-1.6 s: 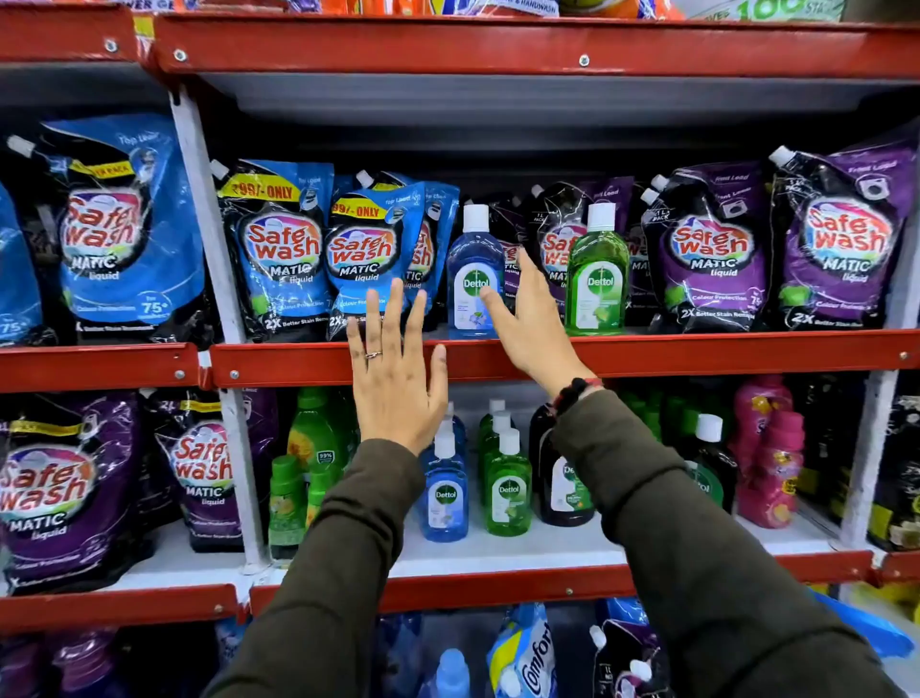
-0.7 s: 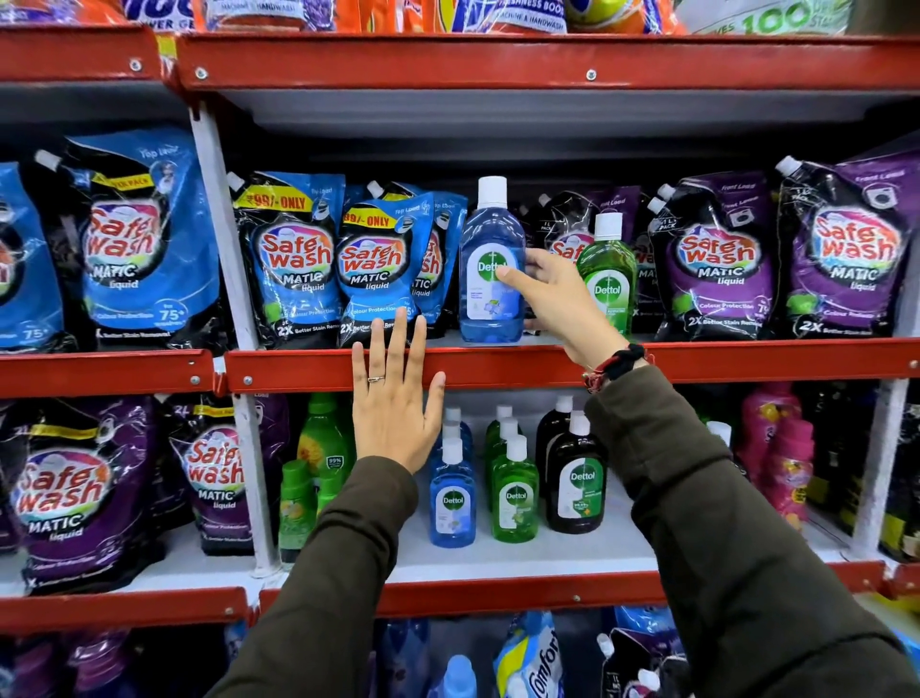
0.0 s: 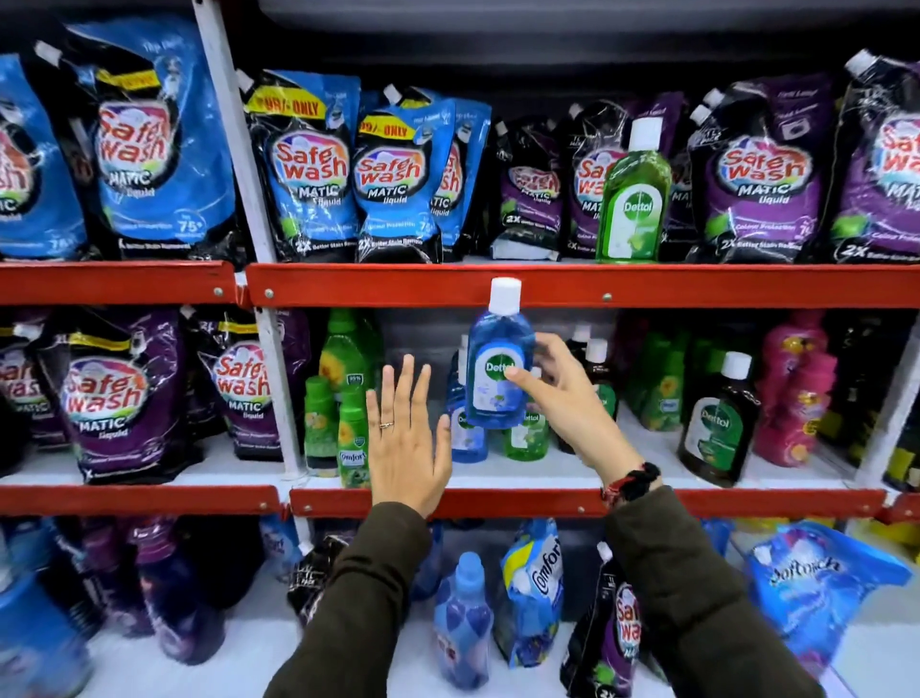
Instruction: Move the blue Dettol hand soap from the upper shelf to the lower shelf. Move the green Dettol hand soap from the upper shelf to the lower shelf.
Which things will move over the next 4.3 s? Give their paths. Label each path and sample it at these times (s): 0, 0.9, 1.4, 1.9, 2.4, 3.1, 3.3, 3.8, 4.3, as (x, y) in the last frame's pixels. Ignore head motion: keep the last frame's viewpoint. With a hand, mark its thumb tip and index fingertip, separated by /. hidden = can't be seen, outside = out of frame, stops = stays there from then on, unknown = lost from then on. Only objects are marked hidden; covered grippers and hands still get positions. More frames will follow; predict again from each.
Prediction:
blue Dettol bottle: (499, 360) (468, 435) stops
green Dettol bottle: (635, 197) (635, 197) (635, 197) (635, 197) (637, 197) (636, 178) (628, 216) (578, 369) (540, 427)
left hand: (441, 416)/(421, 368) (441, 500)/(429, 492) (444, 492)/(433, 464) (524, 364)/(515, 308) (540, 300)/(523, 245) (537, 303)/(525, 247) (533, 320)/(520, 259) (520, 424)/(508, 378) (518, 520)/(511, 490)
right hand: (507, 367)/(515, 342) (479, 443)/(486, 421) (503, 436)/(506, 409) (596, 326)/(619, 288) (643, 199)/(674, 170) (648, 172)/(644, 161) (641, 212)/(634, 198) (585, 367)/(585, 344) (549, 428)/(553, 407)

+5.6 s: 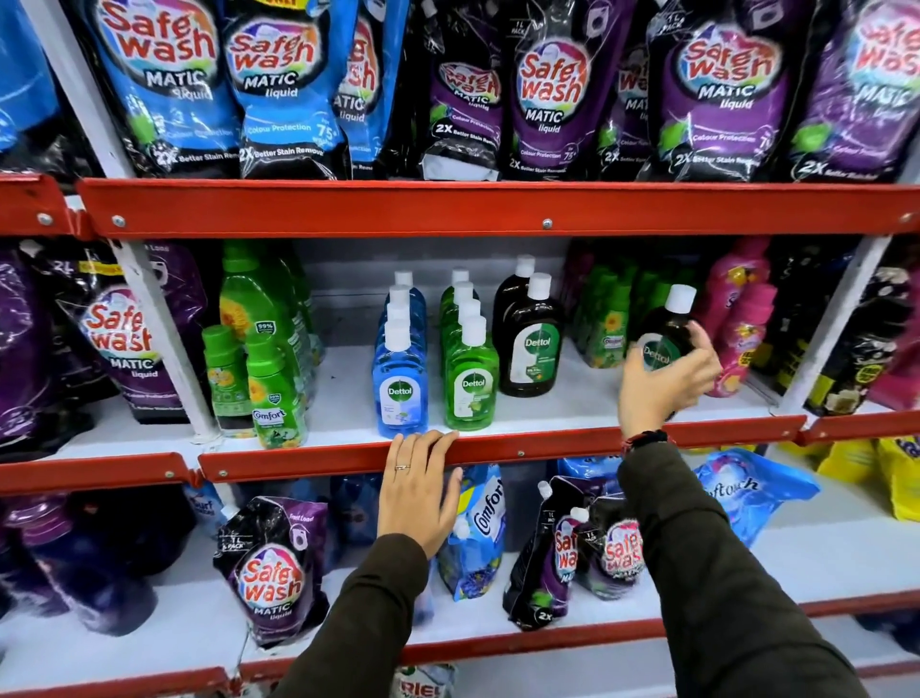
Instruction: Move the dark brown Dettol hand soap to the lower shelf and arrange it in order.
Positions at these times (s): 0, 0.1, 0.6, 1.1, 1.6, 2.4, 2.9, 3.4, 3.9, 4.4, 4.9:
dark brown Dettol bottle: (663, 350) (663, 351) (651, 349) (556, 358) (544, 364) stops
left hand: (455, 469)/(448, 439) (454, 470)/(446, 439) (454, 470)/(447, 439) (453, 472)/(448, 439) (460, 453)/(456, 427) (531, 366)/(506, 356) (499, 398)/(494, 374) (458, 377)/(443, 356) (453, 374)/(442, 351) (370, 389)/(359, 367) (369, 373)/(372, 360)
right hand: (635, 348)/(685, 333) (641, 351)/(710, 339) (639, 349)/(670, 332) (558, 367)/(568, 336) (549, 374)/(555, 342) (605, 357)/(578, 353) (622, 366)/(600, 350) (509, 373)/(503, 349) (512, 368)/(497, 347) (442, 386)/(432, 370) (417, 376)/(417, 365)

